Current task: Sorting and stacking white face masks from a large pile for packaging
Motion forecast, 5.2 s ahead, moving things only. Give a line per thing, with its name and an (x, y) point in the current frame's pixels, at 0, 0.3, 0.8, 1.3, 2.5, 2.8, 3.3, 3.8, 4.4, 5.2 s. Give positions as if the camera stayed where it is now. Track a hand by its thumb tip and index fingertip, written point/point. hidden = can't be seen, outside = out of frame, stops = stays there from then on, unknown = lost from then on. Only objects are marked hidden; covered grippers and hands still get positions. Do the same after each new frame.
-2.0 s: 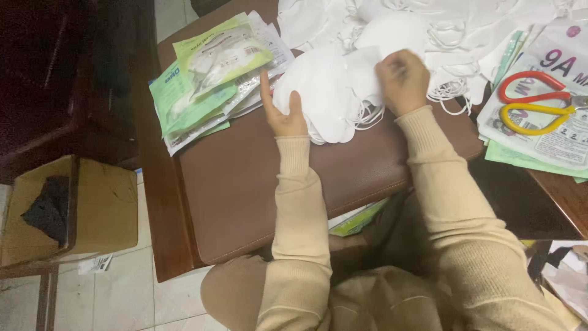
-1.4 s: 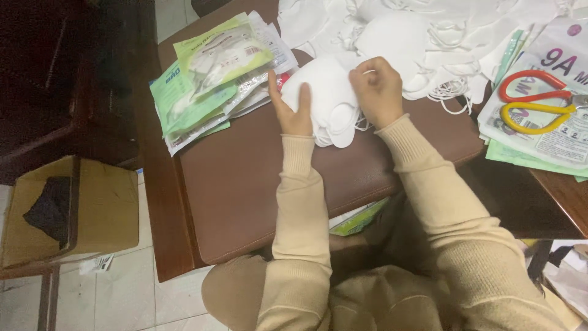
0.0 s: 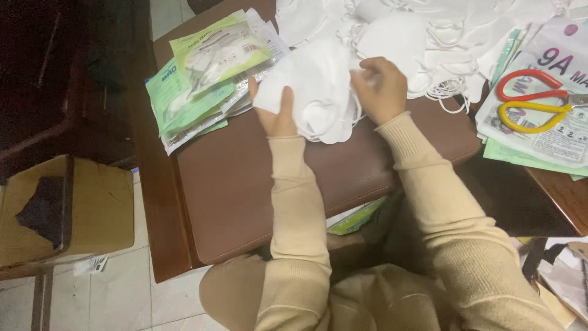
stack of white face masks: (306, 92) (291, 90) (308, 90) (311, 94) (326, 126) (314, 137) (292, 132) (289, 125) (289, 135) (322, 85)
white face mask: hidden (338, 100) (388, 44) (314, 83) (324, 118) hidden hidden hidden hidden hidden
left hand: (287, 89)/(250, 80) (276, 90)/(250, 82) (289, 89)/(249, 78) (303, 84)/(263, 75) (328, 120)/(302, 95) (289, 118)/(285, 103) (289, 150)/(267, 108) (299, 135)/(276, 93) (311, 123)/(293, 88) (330, 87)/(320, 63)
right hand: (354, 73)/(360, 67) (351, 91)/(357, 78) (407, 38)/(414, 41) (353, 71)/(355, 68) (358, 120)/(355, 110) (343, 128)/(342, 121) (317, 138)/(314, 115) (311, 149)/(307, 118) (310, 148)/(307, 134) (349, 92)/(356, 72)

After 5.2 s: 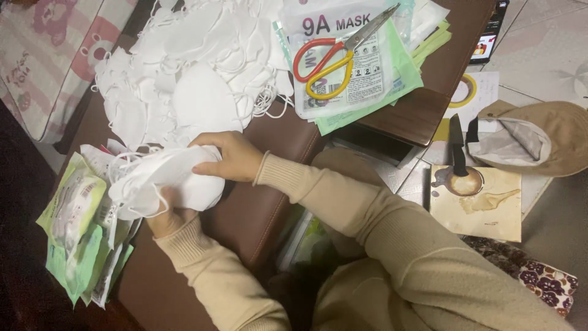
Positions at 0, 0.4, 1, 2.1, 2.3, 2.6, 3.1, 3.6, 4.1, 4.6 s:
stack of white face masks: (165, 179) (174, 176) (181, 173) stops
left hand: (172, 177)/(154, 162) (166, 177)/(182, 160) (170, 174)/(174, 157) (170, 175)/(177, 154) (169, 171)/(173, 156) (167, 173)/(170, 158) (167, 174)/(171, 158) (172, 173)/(175, 158) (168, 173)/(173, 156) (167, 173)/(170, 157)
right hand: (192, 168)/(187, 146) (199, 164)/(193, 147) (202, 164)/(196, 150) (201, 167)/(190, 145) (204, 163)/(195, 147) (205, 155)/(193, 129) (204, 161)/(199, 151) (209, 170)/(204, 150) (207, 173)/(198, 151) (201, 160)/(199, 150)

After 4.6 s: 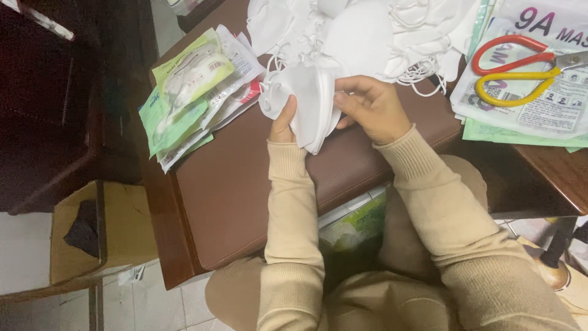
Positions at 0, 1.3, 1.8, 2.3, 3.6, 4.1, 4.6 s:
right hand: (334, 97)/(332, 86) (340, 93)/(339, 84) (334, 97)/(337, 75) (325, 114)/(327, 91) (336, 102)/(331, 88) (337, 93)/(336, 71) (337, 94)/(337, 69)

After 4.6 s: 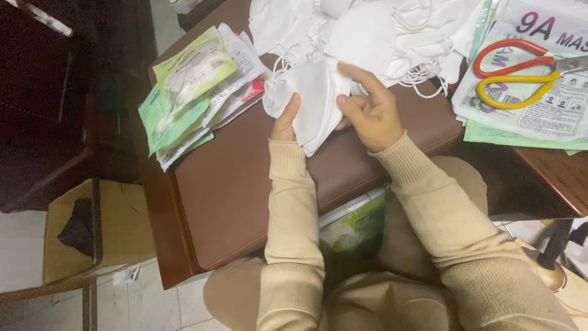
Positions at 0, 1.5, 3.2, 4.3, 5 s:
stack of white face masks: (309, 100) (304, 96) (301, 106) (308, 128) (316, 114)
white 9A MASK pouch: (531, 74) (531, 74) outside (269, 162) (269, 155)
left hand: (305, 92)/(307, 79) (311, 104)/(289, 80) (310, 105)/(295, 71) (319, 144)/(299, 145) (311, 151)/(305, 150)
right hand: (340, 95)/(340, 69) (331, 107)/(347, 67) outside (325, 135)/(326, 120) (327, 122)/(329, 103)

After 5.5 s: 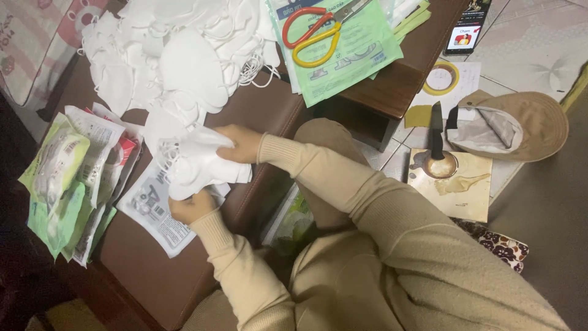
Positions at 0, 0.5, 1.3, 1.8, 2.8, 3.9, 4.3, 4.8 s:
stack of white face masks: (204, 162) (208, 172) (212, 176) (208, 174) hidden hidden hidden hidden
white 9A MASK pouch: (165, 200) (165, 200) (175, 201) (176, 192) (221, 210) (184, 200) (18, 292) (40, 237)
left hand: (188, 179)/(181, 178) (189, 186)/(185, 183) (203, 181)/(201, 176) (200, 185)/(198, 179) (202, 185)/(192, 186) (191, 224)/(178, 221) (44, 313)/(30, 306) (44, 255)/(27, 257)
right hand: (218, 153)/(205, 139) (215, 165)/(198, 157) (214, 188)/(205, 173) (207, 187)/(199, 175) (219, 198)/(216, 192) (184, 146)/(189, 148) (109, 178)/(49, 174) (116, 145)/(80, 151)

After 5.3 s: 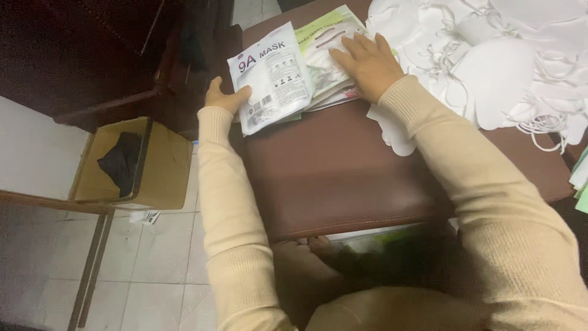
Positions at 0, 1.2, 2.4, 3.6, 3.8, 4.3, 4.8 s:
white 9A MASK pouch: (270, 79) (258, 73) stops
white face mask: (393, 127) (403, 105) (356, 96) (376, 103) (377, 128) hidden hidden
white face mask: hidden hidden (403, 99) (472, 78) (431, 94) (361, 95) (357, 93)
white face mask: hidden hidden hidden hidden hidden (405, 106) (417, 103)
left hand: (249, 91)/(218, 78) (361, 105)/(361, 101) (355, 100)/(347, 83) (368, 94)/(367, 92) (372, 94)/(381, 90) (350, 98)/(322, 75) (336, 100)/(333, 88)
right hand: (360, 84)/(332, 50) (422, 121)/(426, 101) (417, 102)/(442, 69) (530, 60)/(525, 62) (484, 73)/(485, 75) (404, 117)/(430, 86) (443, 99)/(443, 97)

